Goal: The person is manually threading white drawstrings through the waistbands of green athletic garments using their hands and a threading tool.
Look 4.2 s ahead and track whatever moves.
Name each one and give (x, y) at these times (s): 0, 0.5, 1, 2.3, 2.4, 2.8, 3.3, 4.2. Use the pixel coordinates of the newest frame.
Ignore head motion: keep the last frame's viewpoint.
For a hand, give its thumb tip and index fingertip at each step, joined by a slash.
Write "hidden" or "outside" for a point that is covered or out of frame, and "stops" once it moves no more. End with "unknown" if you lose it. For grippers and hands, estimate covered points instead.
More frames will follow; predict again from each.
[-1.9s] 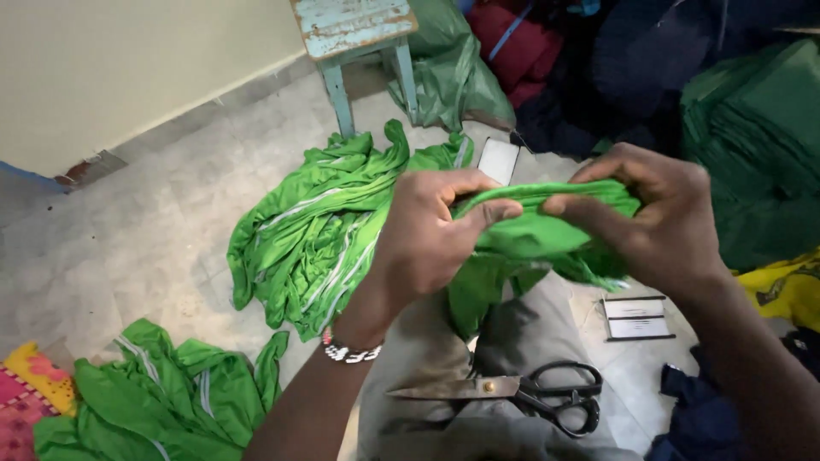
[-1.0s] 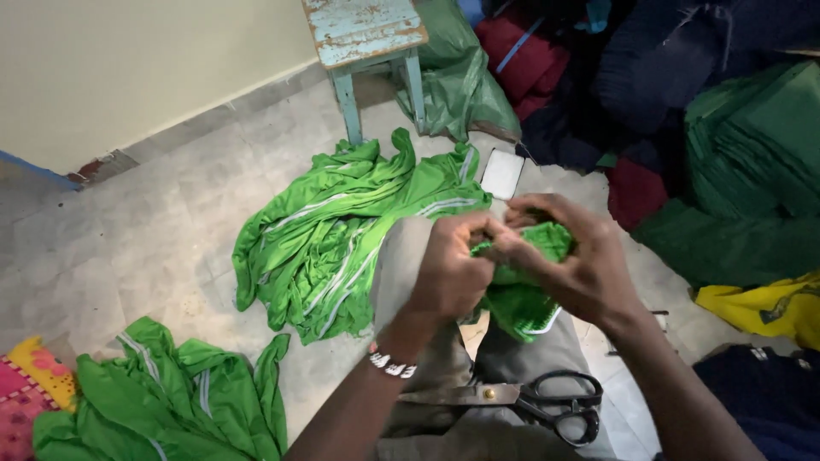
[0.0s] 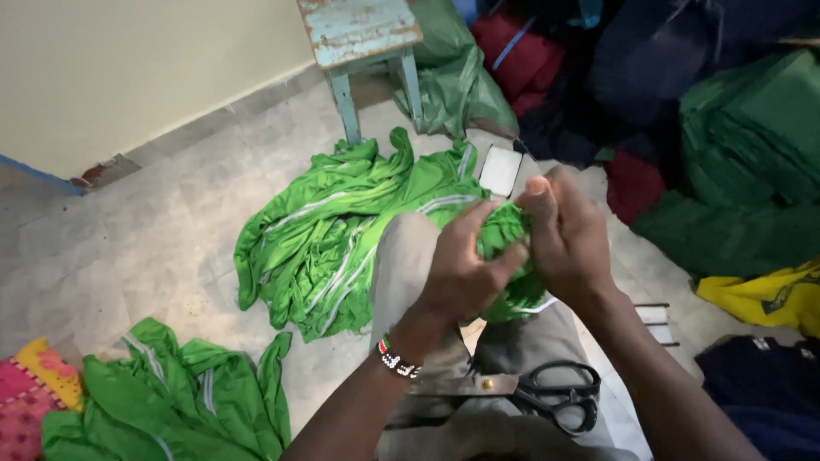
green track pants with white stripes: (510, 256) (522, 264) (516, 261) (520, 224) (519, 226) (526, 256) (516, 265) (526, 263)
white drawstring: (541, 307) (548, 306) hidden (548, 259) (510, 273) (482, 292) (464, 295) (492, 317)
left hand: (522, 225)/(518, 211) (494, 228)/(464, 221) (496, 256)/(491, 267) (504, 178)/(527, 150) (463, 186)/(484, 166) (516, 221)/(517, 206) (465, 247)/(491, 224) (485, 221)/(481, 222)
right hand: (543, 179)/(524, 204) (585, 215)/(593, 231) (580, 224)/(589, 221) (550, 165)/(550, 143) (576, 169)/(573, 160) (566, 198)/(560, 181) (561, 208)/(568, 219) (606, 204)/(598, 221)

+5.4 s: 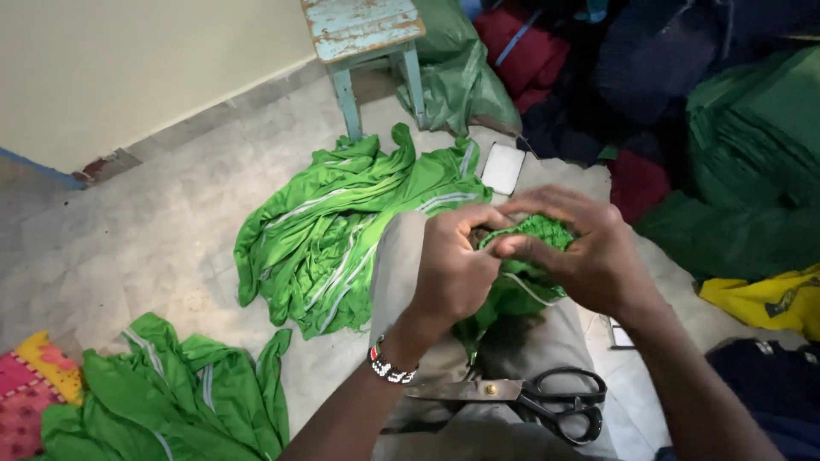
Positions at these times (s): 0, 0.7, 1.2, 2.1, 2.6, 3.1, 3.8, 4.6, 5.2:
green track pants with white stripes: (519, 275) (532, 275) (510, 296) (501, 266) (465, 269) (445, 252) (499, 261) (452, 248) (505, 304)
wire threading tool with white tail: hidden (504, 231) (495, 230) (648, 175) (650, 214) (576, 236) (574, 237) (571, 240) (573, 271)
white drawstring: (528, 289) (507, 292) (533, 300) (523, 311) (569, 228) (498, 307) (442, 268) (455, 254) (473, 303)
left hand: (515, 246)/(512, 241) (522, 221)/(529, 218) (486, 202)/(500, 217) (476, 257)/(491, 247) (436, 237)/(440, 257) (433, 232)/(441, 238) (442, 227)/(442, 217) (351, 186)/(344, 201) (392, 196)/(405, 200)
right hand: (507, 253)/(509, 213) (551, 220)/(546, 227) (536, 227)/(532, 188) (639, 170)/(627, 187) (706, 183)/(692, 197) (617, 224)/(598, 216) (554, 224)/(573, 211) (530, 277)/(544, 278) (650, 390)/(646, 402)

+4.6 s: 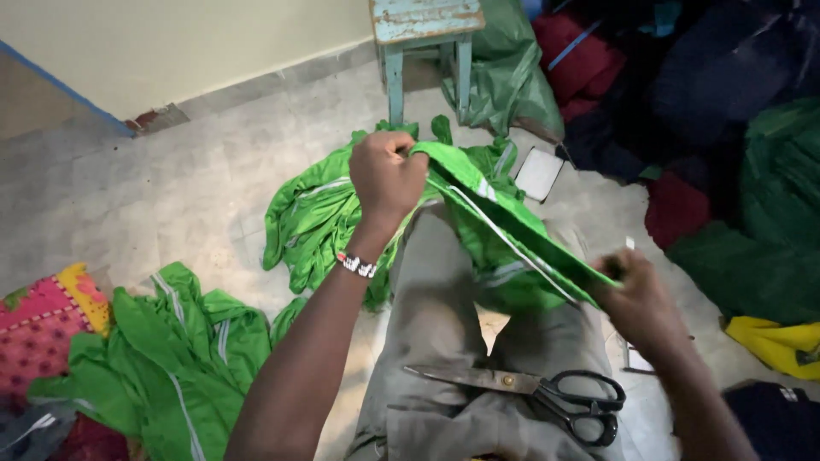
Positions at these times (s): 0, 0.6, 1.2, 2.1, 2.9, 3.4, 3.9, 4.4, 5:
green track pants with white stripes: (506, 237) (539, 305) (535, 223) (499, 219) (499, 219) (499, 219) (469, 171) (164, 182) (349, 301)
black-handled tailor scissors: (520, 383) (520, 383) (520, 383) (495, 295) (493, 353) (497, 386) stops
wire threading tool with white tail: (629, 250) (628, 281) (628, 319) (539, 291) (525, 313) (684, 280) (682, 281) (603, 241) (650, 222)
white drawstring: (506, 243) (506, 299) (526, 267) (428, 285) (420, 293) (436, 206) hidden hidden hidden
left hand: (416, 159)/(407, 172) (446, 178)/(458, 184) (508, 181)/(504, 189) (372, 245)/(382, 253) (356, 262)/(373, 266) (642, 303)/(648, 281) (456, 116)/(447, 97) (9, 269)/(1, 297) (512, 291)/(535, 264)
right hand: (578, 280)/(592, 285) (673, 422)/(666, 432) (595, 321)/(615, 298) (535, 355)/(538, 329) (541, 403)/(534, 346) (636, 304)/(654, 305) (660, 282)/(678, 300) (593, 245)/(609, 254) (639, 244)/(676, 262)

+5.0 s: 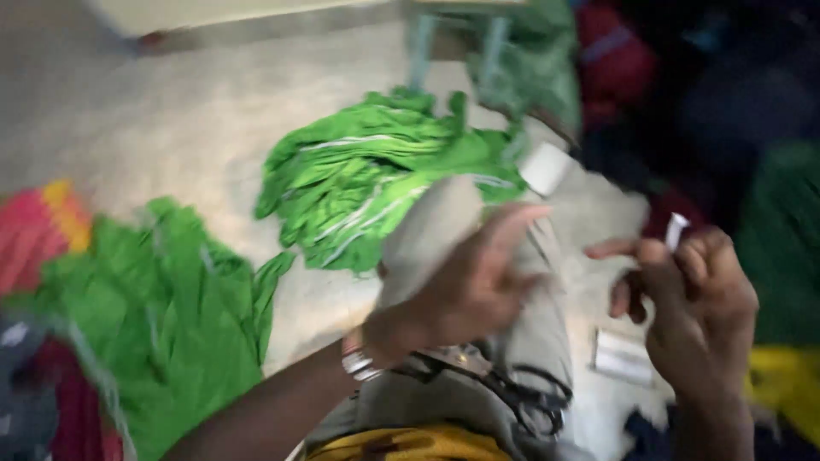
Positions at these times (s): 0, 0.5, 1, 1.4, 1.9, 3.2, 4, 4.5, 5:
wire threading tool with white tail: (674, 237) outside (703, 276) (665, 261) (630, 258) (595, 244) (585, 239) (583, 241) (577, 241)
left hand: (515, 287)/(543, 263) (796, 277)/(804, 301) (690, 260)/(691, 291) (645, 254)/(649, 276) (590, 244)/(591, 244) (590, 246)/(582, 247) (588, 248)/(578, 246) (588, 250)/(581, 252) (579, 248)/(579, 238)
right hand: (658, 258)/(694, 283) outside (694, 300)/(673, 282) (644, 282)/(662, 272) (695, 285)/(697, 265) (615, 241)/(611, 236) (595, 238)/(593, 233) (583, 240)/(585, 241) (584, 236)/(580, 243)

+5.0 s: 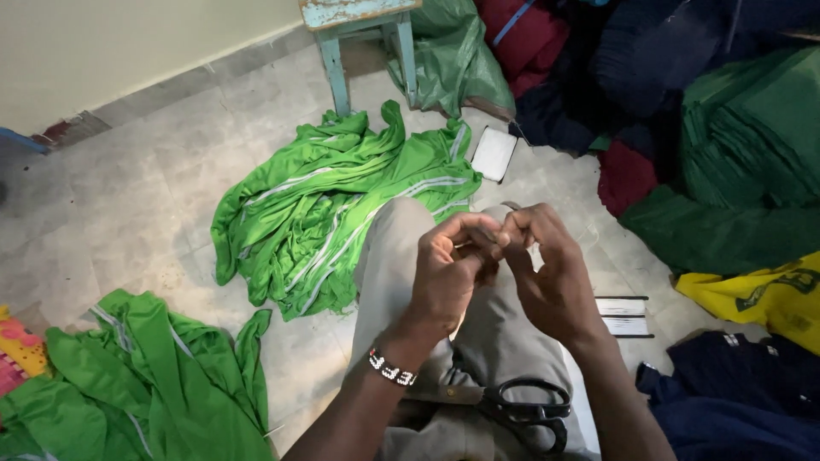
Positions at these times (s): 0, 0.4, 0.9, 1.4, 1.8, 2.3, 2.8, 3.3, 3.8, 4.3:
green track pants with white stripes: hidden hidden hidden (285, 201) (285, 201) (310, 190) (432, 144) (369, 162) (483, 173) (552, 241)
wire threading tool with white tail: (497, 238) (510, 252) (497, 251) (463, 228) hidden hidden hidden (606, 199) (536, 228) (595, 216)
left hand: (503, 243)/(500, 234) (511, 258)/(515, 239) (488, 251)/(489, 245) (345, 233)/(349, 231) (281, 233)/(281, 220) (324, 201)/(322, 189) (442, 89)/(447, 80) (334, 77)/(333, 66) (462, 25)/(459, 7) (511, 269)/(522, 231)
right hand: (500, 233)/(498, 240) (519, 217)/(510, 225) (529, 217)/(536, 183) (483, 224)/(488, 255) (568, 206)/(566, 218) unknown

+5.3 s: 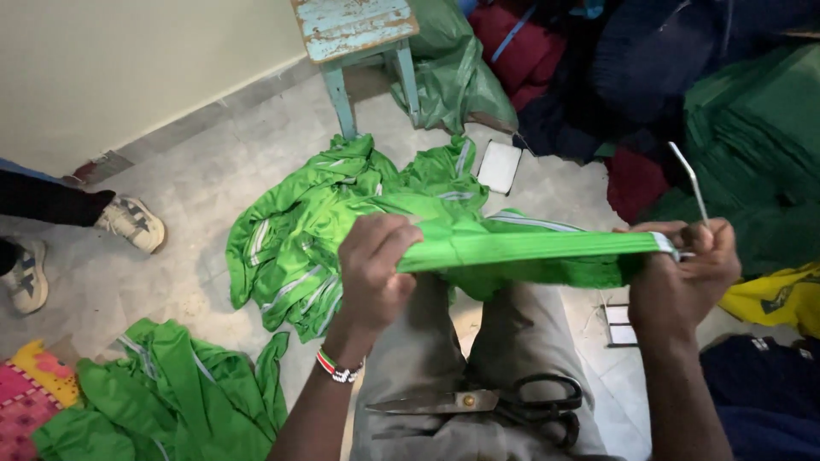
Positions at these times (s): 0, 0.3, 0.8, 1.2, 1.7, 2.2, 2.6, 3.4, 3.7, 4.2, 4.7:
green track pants with white stripes: (519, 250) (528, 275) (510, 284) (502, 305) (561, 281) (538, 291) (538, 305) (515, 299) (514, 304) (515, 322) (526, 308)
wire threading tool with white tail: (689, 179) (604, 153) (612, 186) (560, 206) (656, 195) (635, 171) (623, 178) (555, 245) (567, 249) hidden hidden
left hand: (424, 262)/(422, 232) (527, 320)/(527, 218) (470, 321)/(455, 256) (468, 251)/(501, 216) (415, 226)/(421, 190) (488, 254)/(509, 228) (522, 287)/(551, 257) (497, 277)/(536, 236) (526, 282)/(553, 240) (515, 279)/(538, 239) (480, 266)/(522, 240)
right hand: (666, 238)/(679, 239) (584, 225)/(593, 211) (568, 248)/(596, 239) (546, 276)/(581, 260) (655, 256)/(651, 247) (630, 246)/(643, 226) (623, 235)/(630, 236) (584, 246)/(607, 291) (549, 255)/(560, 264) (522, 263)/(521, 269) (545, 257)/(546, 248)

